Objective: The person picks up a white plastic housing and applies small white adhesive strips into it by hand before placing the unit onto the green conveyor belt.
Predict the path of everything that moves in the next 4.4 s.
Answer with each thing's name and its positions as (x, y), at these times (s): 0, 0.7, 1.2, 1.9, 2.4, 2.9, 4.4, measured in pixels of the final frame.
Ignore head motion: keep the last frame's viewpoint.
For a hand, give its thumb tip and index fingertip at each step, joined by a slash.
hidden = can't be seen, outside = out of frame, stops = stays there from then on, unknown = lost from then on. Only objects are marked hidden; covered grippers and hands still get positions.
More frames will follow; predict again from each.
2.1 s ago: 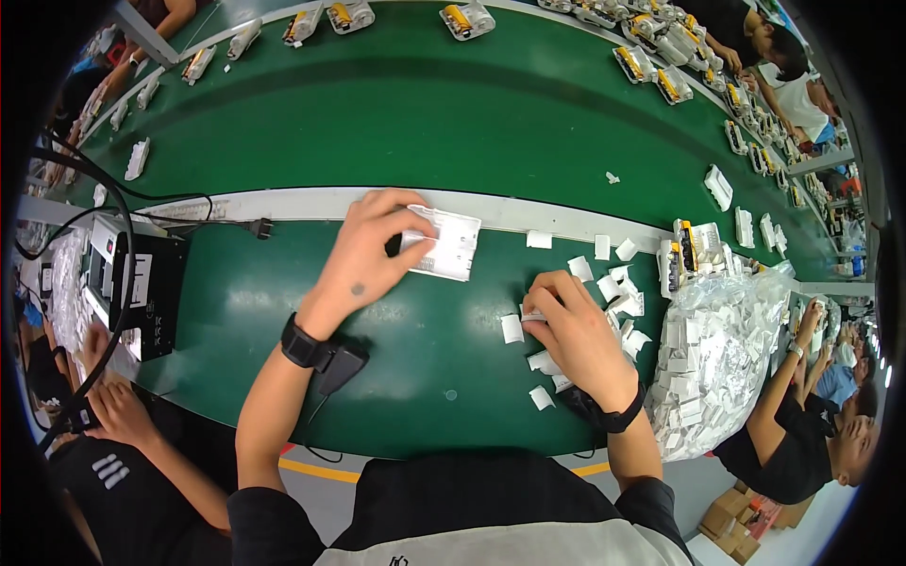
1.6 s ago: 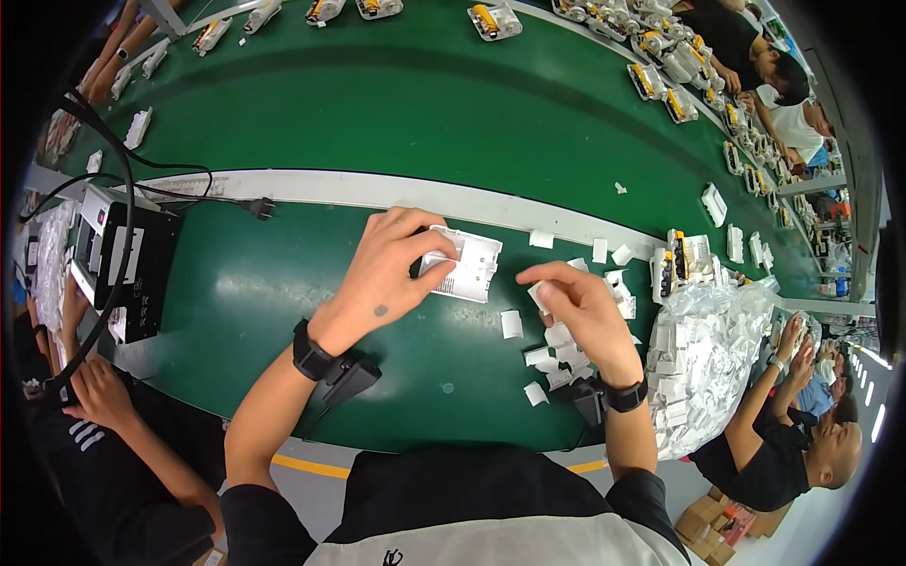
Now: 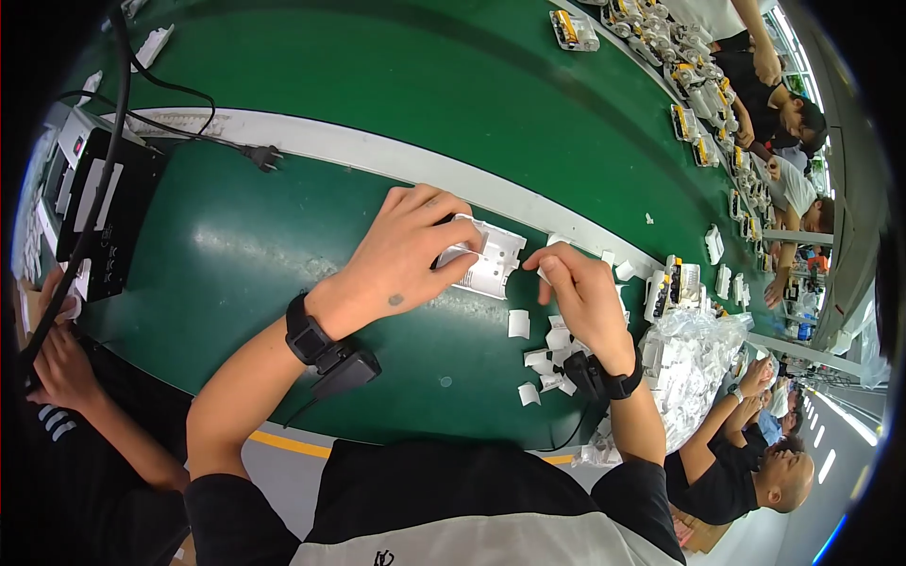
white plastic housing: (481, 258) (468, 261) (465, 260) (463, 259) (471, 246) (575, 172) (575, 172)
white plastic housing: (153, 47) (153, 47) (153, 47) (153, 47) (153, 47) (153, 47) (481, 235)
small white adhesive strip: (546, 270) (490, 267) (479, 261) (473, 259) hidden hidden hidden
left hand: (468, 259)/(466, 251) (460, 263)/(448, 254) (458, 263)/(444, 253) (458, 260)/(444, 253) (461, 242)/(464, 216) (355, 126)/(358, 90) (417, 210)/(428, 197)
right hand: (540, 265)/(528, 261) (506, 271)/(507, 261) (493, 261)/(494, 254) (487, 263)/(496, 256) (493, 236)/(497, 228) (565, 236)/(570, 200) (517, 271)/(515, 262)

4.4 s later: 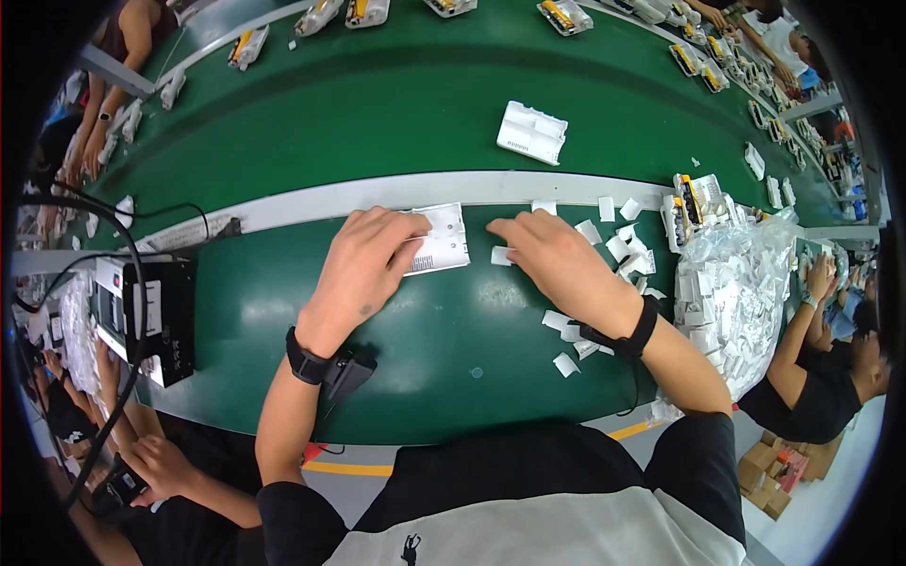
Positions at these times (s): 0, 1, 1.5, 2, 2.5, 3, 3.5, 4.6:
white plastic housing: (432, 238) (353, 268) (351, 272) (388, 283) (491, 149) (526, 129) stops
small white adhesive strip: (503, 256) (438, 239) (440, 240) hidden hidden hidden hidden hidden
small white adhesive strip: hidden hidden hidden hidden (546, 207) (546, 207) (532, 226) (451, 242)
left hand: (401, 230)/(404, 216) (422, 240)/(422, 219) (423, 241)/(420, 235) (423, 242)/(419, 229) (372, 196)/(362, 167) (371, 205)/(370, 185) (459, 247)/(460, 226) (452, 235)/(441, 232)
right hand: (514, 252)/(508, 244) (456, 232)/(448, 228) (456, 230)/(452, 225) (444, 230)/(437, 225) (487, 140)/(483, 131) (582, 214)/(581, 190) (549, 230)/(550, 216) (462, 227)/(466, 224)

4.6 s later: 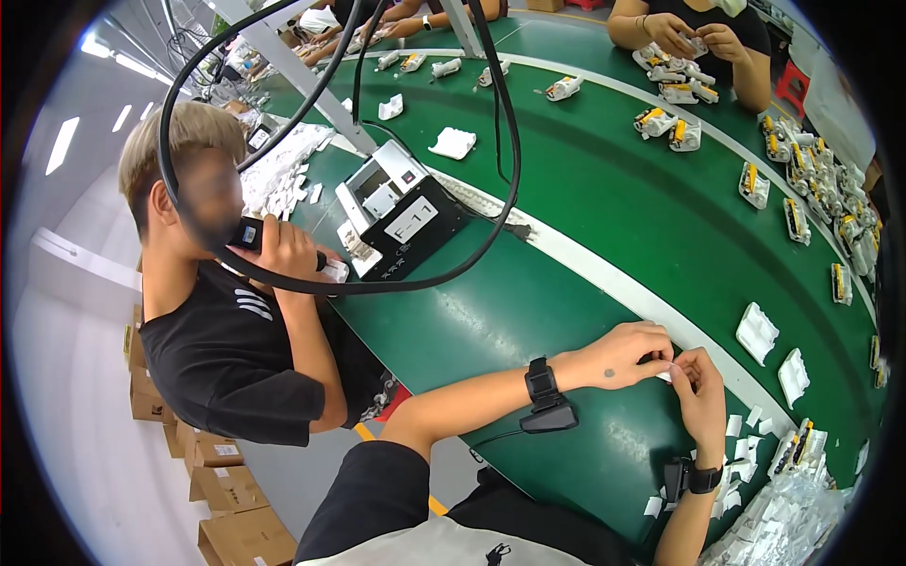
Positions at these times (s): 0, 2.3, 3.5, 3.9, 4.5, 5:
small white adhesive strip: (665, 374) (663, 378) (663, 377) (663, 378) (676, 365) (724, 382)
left hand: (664, 369)/(658, 361) (662, 372)/(656, 370) (662, 370)/(656, 369) (661, 371)/(656, 369) (666, 366)/(660, 361) (597, 217)/(594, 186)
right hand: (672, 368)/(674, 368) (673, 375)/(678, 378) (673, 375)/(679, 376) (673, 374)/(677, 376) (670, 376)/(676, 365) (729, 391)/(737, 386)

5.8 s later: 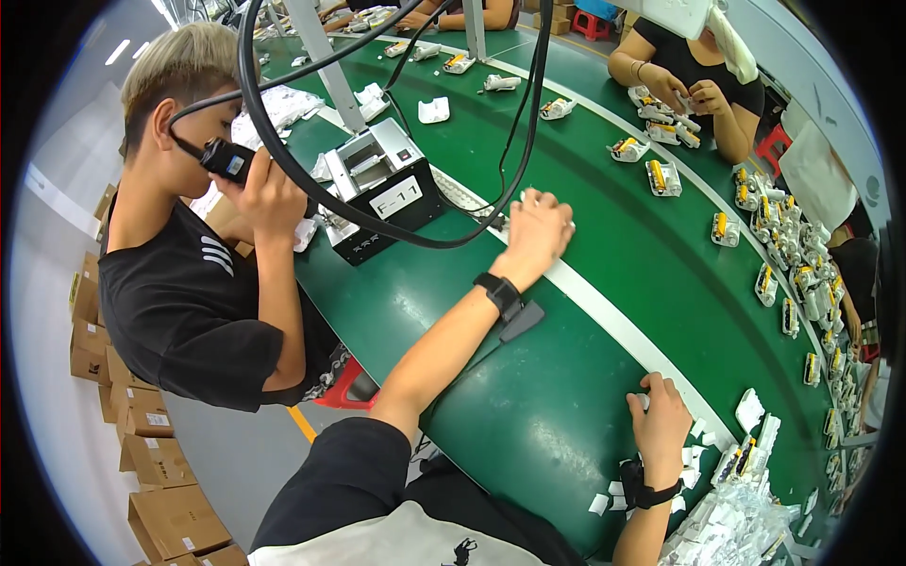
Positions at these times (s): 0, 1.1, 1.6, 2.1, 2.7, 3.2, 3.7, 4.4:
white plastic housing: (545, 209) (601, 345) (600, 333) (587, 329) (595, 319) (618, 321) (617, 319) (685, 309)
small white adhesive strip: (641, 402) (649, 404) (670, 403) (669, 418) (663, 376) (618, 350) (607, 351) hidden
left hand: (566, 231)/(562, 226) (597, 327)/(600, 322) (607, 346)/(603, 339) (612, 345)/(607, 336) (608, 350)/(606, 336) (598, 346)/(593, 331) (590, 346)/(581, 331) (549, 257)/(562, 227)
right hand: (635, 399)/(648, 392) (639, 408)/(645, 394) (673, 406)/(675, 394) (676, 420)/(681, 408) (664, 381)/(672, 374) (627, 353)/(631, 348) (617, 354)/(621, 353) (667, 325)/(670, 315)

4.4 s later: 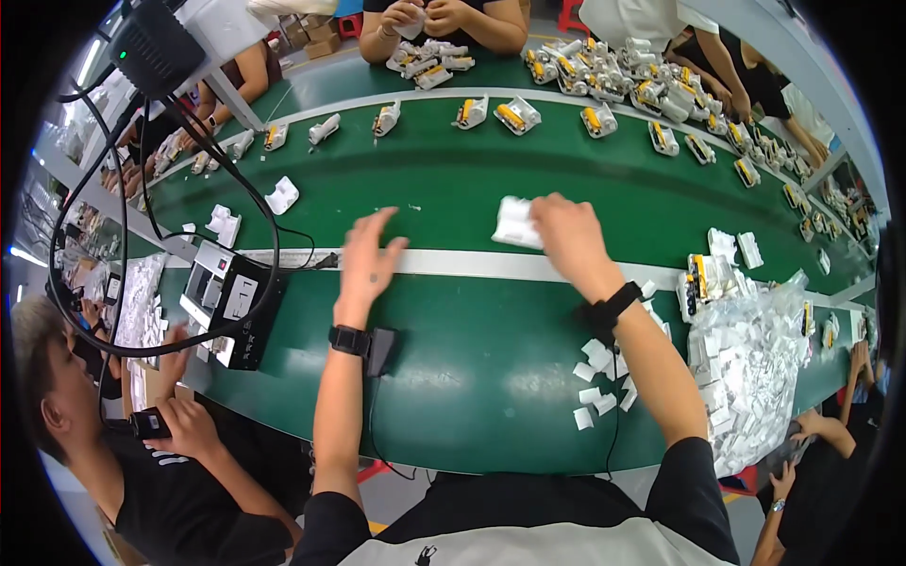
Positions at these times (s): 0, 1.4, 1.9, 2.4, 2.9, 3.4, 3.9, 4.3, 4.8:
white plastic housing: (521, 222) (602, 207) stops
white plastic housing: (282, 194) (505, 288) (516, 307) (522, 321) (522, 320) (521, 319) (524, 316) (525, 313) (521, 321)
small white adhesive strip: hidden hidden hidden (587, 288) (586, 287) (584, 296) (521, 326) (522, 322) (522, 330)
left hand: (404, 247)/(398, 215) (506, 319)/(513, 300) (492, 295)/(504, 287) (499, 324)/(490, 314) (504, 324)/(491, 314) (505, 326)/(492, 314) (508, 326)/(487, 317) stops
right hand: (544, 232)/(541, 222) (578, 350)/(582, 333) (590, 321)/(585, 307) (594, 282)/(593, 269) (583, 288)/(589, 278) (584, 297)/(585, 290) (534, 326)/(538, 322) (535, 322)/(541, 320) (534, 333)/(539, 328)

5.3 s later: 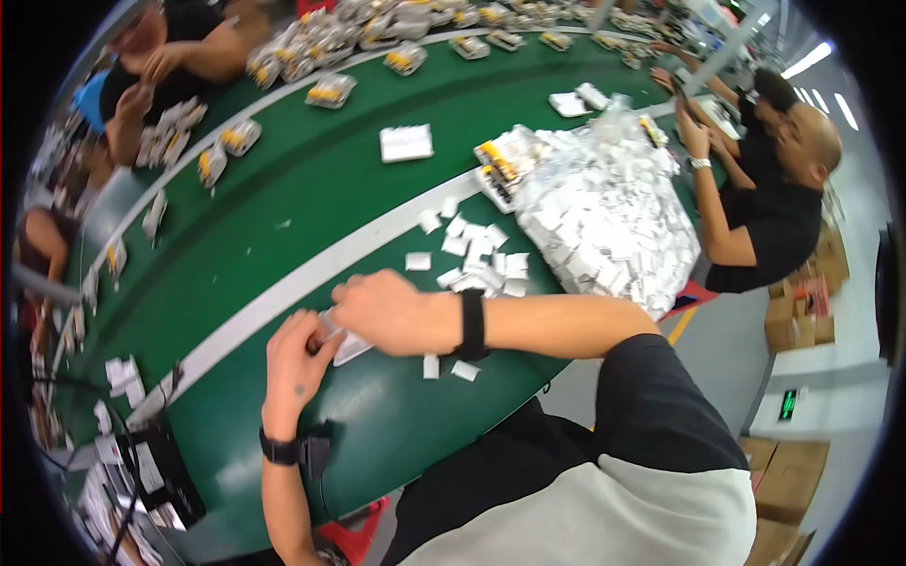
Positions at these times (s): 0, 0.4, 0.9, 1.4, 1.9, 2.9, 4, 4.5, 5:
white plastic housing: (347, 337) (351, 336) (344, 179) (345, 190) stops
white plastic housing: (127, 381) (127, 381) (127, 381) (180, 364) (303, 328) (288, 353) (300, 363) stops
small white adhesive strip: hidden hidden hidden hidden (444, 289) (415, 294) (339, 336) hidden hidden
left hand: (338, 340)/(317, 343) (323, 339)/(314, 329) (151, 330)/(129, 318) (157, 338)/(149, 316) (334, 332)/(336, 302) (308, 343)/(301, 329) (336, 358)/(327, 351) stops
right hand: (366, 324)/(355, 321) (366, 330)/(354, 327) (356, 216)/(352, 195) (472, 277)/(471, 256) (451, 281)/(454, 277) (425, 286)/(412, 279) (351, 327)/(349, 323) (362, 329)/(351, 333) (360, 329)/(350, 331)

